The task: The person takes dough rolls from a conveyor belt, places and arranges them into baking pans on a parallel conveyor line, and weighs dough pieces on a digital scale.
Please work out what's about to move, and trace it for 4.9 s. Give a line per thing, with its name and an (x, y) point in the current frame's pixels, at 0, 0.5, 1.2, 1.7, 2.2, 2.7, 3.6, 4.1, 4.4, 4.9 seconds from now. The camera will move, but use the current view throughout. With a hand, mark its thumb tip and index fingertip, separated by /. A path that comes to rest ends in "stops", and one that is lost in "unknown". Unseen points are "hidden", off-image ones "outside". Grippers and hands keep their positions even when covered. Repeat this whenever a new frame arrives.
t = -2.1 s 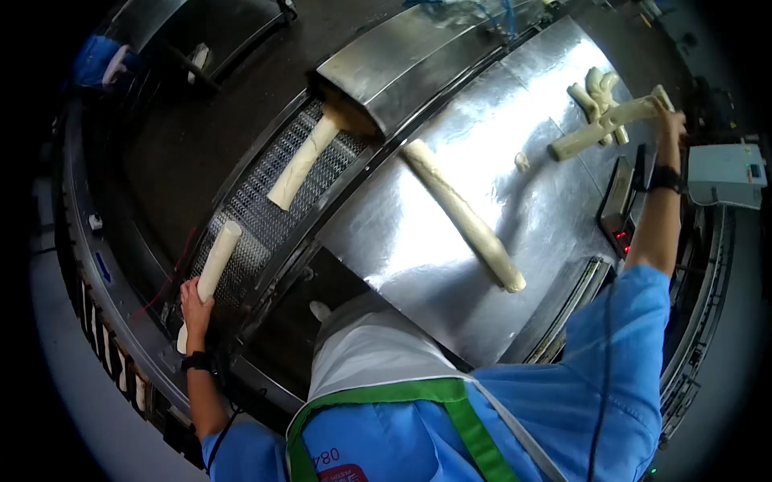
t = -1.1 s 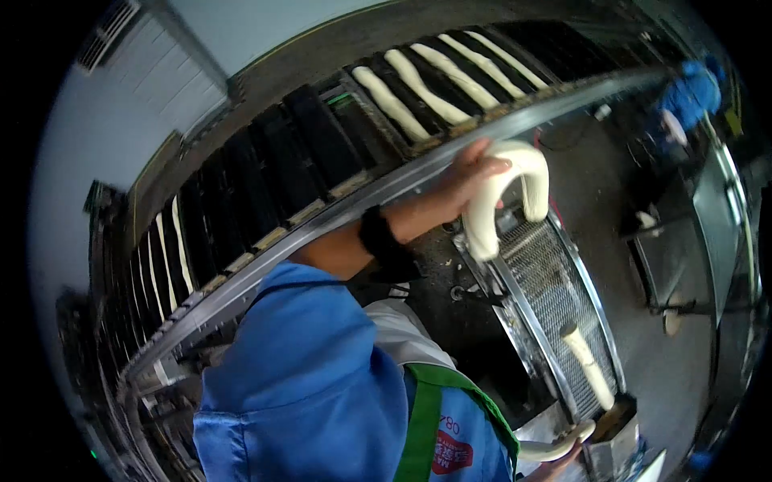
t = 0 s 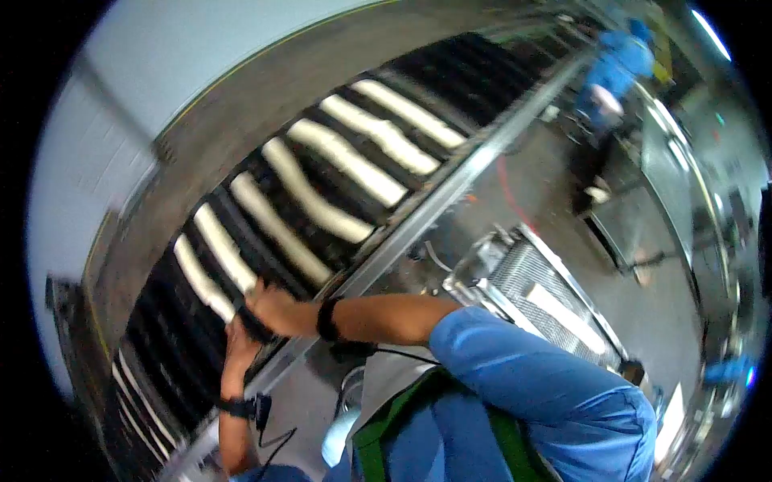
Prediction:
long dough roll: (203, 280) (244, 320) (310, 178) stops
long dough roll: (224, 248) (335, 171) stops
long dough roll: (564, 318) (566, 356) (496, 318) (246, 200) (274, 255) (274, 255) (274, 255) (274, 255) (274, 255) (256, 287)
long dough roll: hidden (613, 403) (613, 403) (613, 403) (613, 403) (552, 374) (258, 311) stops
long dough roll: hidden hidden hidden hidden hidden outside outside outside hidden (225, 399)
black five-slot baking pan: (181, 316) (181, 316) (278, 215) (281, 211) (281, 216) (276, 206) (284, 199) (279, 211) (303, 241) (270, 276)
left hand: (264, 334)/(244, 305) (292, 353)/(271, 327) (229, 329)/(207, 307) (227, 329)/(208, 320) (230, 323)/(218, 314) (235, 324)/(222, 311) (234, 312)/(224, 303) (227, 335)/(221, 321) (242, 346)/(236, 333) (250, 380)/(230, 368)
right hand: (260, 317)/(248, 301) (507, 350)/(507, 334) (506, 314)/(492, 308) (251, 175)/(249, 191) (537, 355)/(538, 327) (542, 359)/(558, 338) (541, 375)/(548, 349) (637, 404)/(657, 383) unknown

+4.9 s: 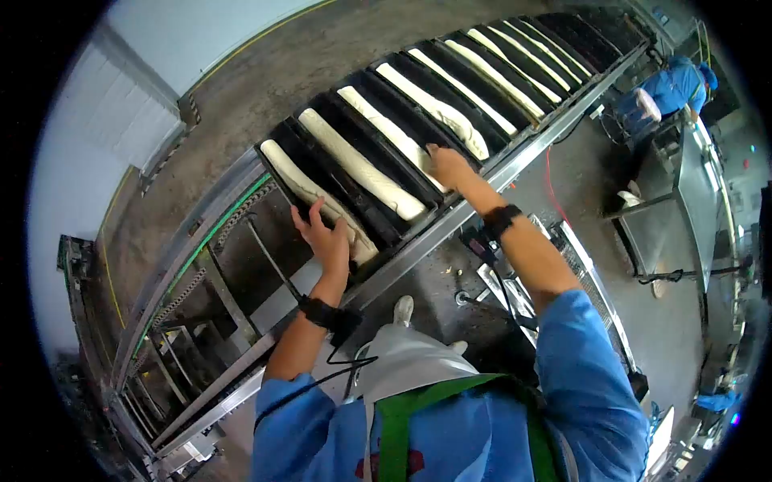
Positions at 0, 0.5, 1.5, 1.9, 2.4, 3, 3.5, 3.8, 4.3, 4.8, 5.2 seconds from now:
long dough roll: (391, 133) (599, 185) hidden hidden hidden hidden hidden (573, 463) stops
long dough roll: hidden (681, 333) (620, 325) (682, 272) (312, 195) (312, 195) hidden hidden hidden hidden hidden
long dough roll: hidden hidden hidden hidden hidden (659, 346) (659, 346) (659, 346) (648, 324) (678, 247) (584, 91)
black five-slot baking pan: (392, 139) (404, 137) (383, 165) (365, 171) (317, 205) (254, 216) hidden hidden hidden hidden hidden
black five-slot baking pan: hidden hidden hidden hidden (627, 77) (627, 77) (627, 77) (627, 77) (627, 77) (598, 100) (590, 90)
left hand: (339, 218)/(321, 201) (325, 216)/(327, 209) (300, 252)/(284, 241) (350, 224)/(336, 207) (336, 268)/(318, 245) (251, 225)/(247, 218) (570, 112)/(561, 101) (578, 132)/(553, 123) (556, 129)/(537, 128) (572, 136)/(542, 136) (564, 128)/(541, 136)
right hand: (427, 170)/(426, 151) (640, 199)/(628, 181) (635, 348)/(638, 343) (687, 237)/(669, 229) (396, 247)/(381, 237) (630, 267)/(619, 270) (625, 319)/(618, 319) (616, 393)/(621, 392) (653, 344)/(660, 335) (693, 245)/(682, 239) (637, 84)/(619, 85)

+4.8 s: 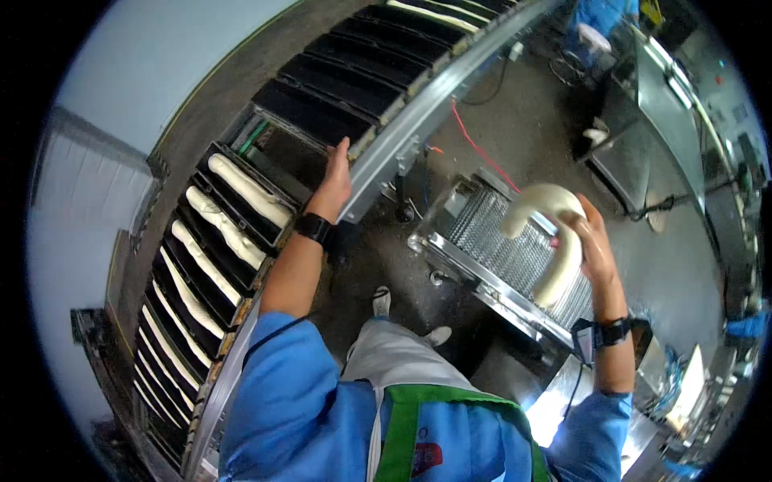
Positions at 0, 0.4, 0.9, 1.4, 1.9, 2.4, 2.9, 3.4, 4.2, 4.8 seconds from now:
long dough roll: (561, 211) (356, 66) (360, 74) stops
long dough roll: hidden hidden (618, 273) (634, 271) (483, 19) (394, 65) stops
long dough roll: hidden hidden hidden hidden hidden (617, 278) (626, 288) (637, 150) (411, 47) (411, 47)
black five-slot baking pan: (358, 72) (348, 66) (424, 51) (428, 43) (405, 42) (420, 48) (436, 47) (425, 39) (435, 44) (433, 47)
left hand: (343, 138)/(333, 147) (337, 131)/(340, 143) (378, 104)/(388, 112) (383, 90)/(366, 98) (380, 90)/(363, 87) (381, 92)/(366, 87) (396, 79)/(388, 70) (398, 82)/(390, 75) (397, 85)/(390, 77) (388, 85)/(380, 75)
right hand: (571, 213)/(561, 200) (344, 35)/(346, 46) (568, 236)/(575, 215) (612, 238)/(624, 222) (547, 14)/(546, 15) (542, 195)/(544, 180) (597, 285)/(601, 280) (687, 169)/(688, 165) (549, 187)/(551, 179) (608, 299)/(613, 290)

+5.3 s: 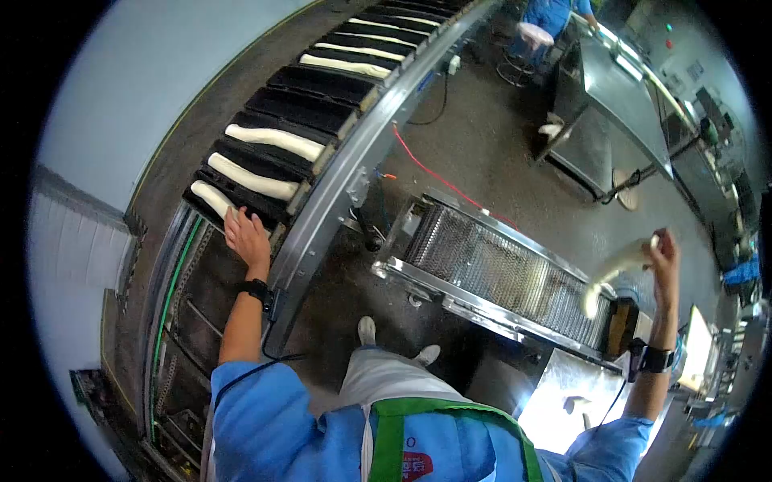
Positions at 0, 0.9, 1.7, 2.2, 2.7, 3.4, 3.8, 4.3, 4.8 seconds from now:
long dough roll: (618, 263) (211, 220) (211, 220) (211, 220) (211, 220) (211, 220) hidden hidden hidden
long dough roll: hidden hidden (611, 331) (627, 321) (356, 123) (247, 172) hidden hidden hidden
long dough roll: hidden hidden hidden hidden hidden hidden hidden (623, 297) (646, 283)
black five-slot baking pan: (280, 139) (234, 201) (231, 223) (207, 261) (178, 262) (210, 231) hidden hidden hidden
left hand: (253, 216)/(243, 209) (282, 210)/(273, 194) (254, 224)/(250, 204) (255, 251)/(249, 227) (241, 260)/(233, 234) (299, 168)/(296, 154) (413, 136)/(420, 121) (394, 149)/(395, 128) (379, 155)/(373, 138)
right hand: (649, 244)/(651, 234) (489, 267)/(490, 254) (600, 332)/(603, 321) (628, 307)/(629, 299) (436, 119)/(447, 80) (482, 204)/(476, 195) (570, 283)/(571, 280) (629, 289)/(630, 282) (660, 252)/(665, 240)

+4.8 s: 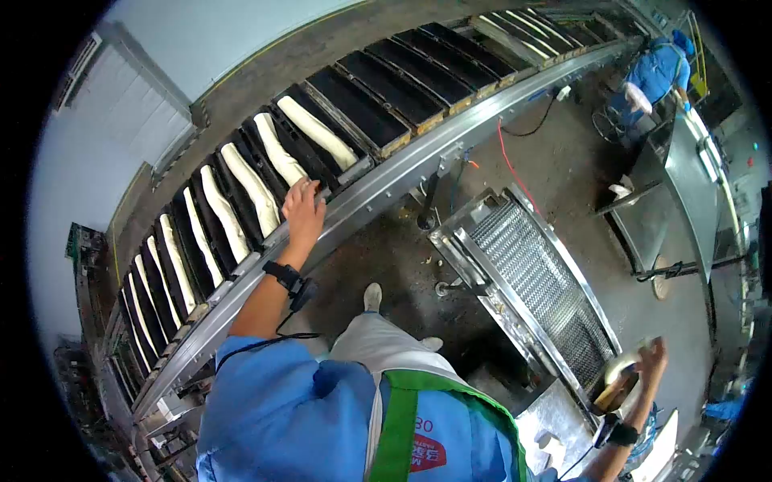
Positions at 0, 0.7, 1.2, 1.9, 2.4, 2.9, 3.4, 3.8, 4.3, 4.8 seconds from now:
long dough roll: (621, 364) (489, 85) stops
long dough roll: hidden hidden hidden hidden (618, 340) (614, 342) (651, 211) (535, 74) (512, 90) (512, 90)
black five-slot baking pan: (410, 84) (394, 72) (422, 85) (502, 81) (514, 88) (524, 85) (529, 81) (521, 81) (526, 90) (534, 91)
left hand: (321, 202)/(316, 183) (323, 166)/(319, 152) (411, 137)/(404, 128) (452, 103)/(445, 95) (473, 102)/(463, 94) (492, 104)/(493, 92) (504, 109)/(502, 101) (499, 108)/(498, 100) (492, 109)/(494, 101) (499, 107)/(497, 100)
right hand: (638, 353)/(649, 339) (401, 121)/(407, 97) (416, 163)/(411, 153) (562, 229)/(567, 221) (576, 314)/(587, 307) (596, 325)/(601, 323) (703, 230)/(704, 230) (573, 94)/(566, 97) (564, 240)/(565, 238) (592, 350)/(599, 343)

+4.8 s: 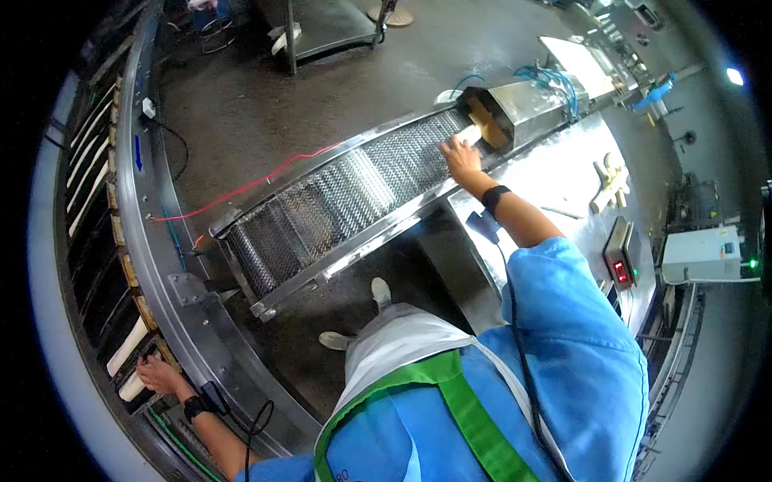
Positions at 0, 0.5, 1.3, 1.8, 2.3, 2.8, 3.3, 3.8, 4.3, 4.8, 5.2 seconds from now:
long dough roll: (468, 136) (444, 103) (102, 351) (102, 351) (102, 351) (102, 351) (102, 351) (102, 351) (102, 351) (102, 351) hidden
long dough roll: hidden hidden hidden hidden (444, 117) (420, 88) (53, 260) (88, 320) (97, 314) (104, 313) (104, 309)
black five-slot baking pan: (109, 301) (102, 307) (99, 318) (104, 343) (108, 346) (114, 355) (110, 357) (112, 346) stops
left hand: (147, 357)/(140, 359) (148, 357)/(140, 358) (147, 366)/(139, 366) (150, 393)/(142, 395) (155, 405)/(150, 410) (172, 421)/(162, 423) (167, 433)/(155, 431) (164, 425)/(151, 424) (98, 308)/(101, 310) (101, 315)/(103, 313) (91, 298)/(92, 301)
right hand: (454, 159)/(444, 147) (450, 74)/(446, 60) (159, 248)/(163, 241) (392, 184)/(381, 169) (426, 138)/(419, 129) (413, 64)/(410, 53) (47, 183)/(55, 189) (142, 219)/(152, 228) (275, 80)/(276, 91) (288, 49)/(291, 58) (357, 45)/(356, 39)

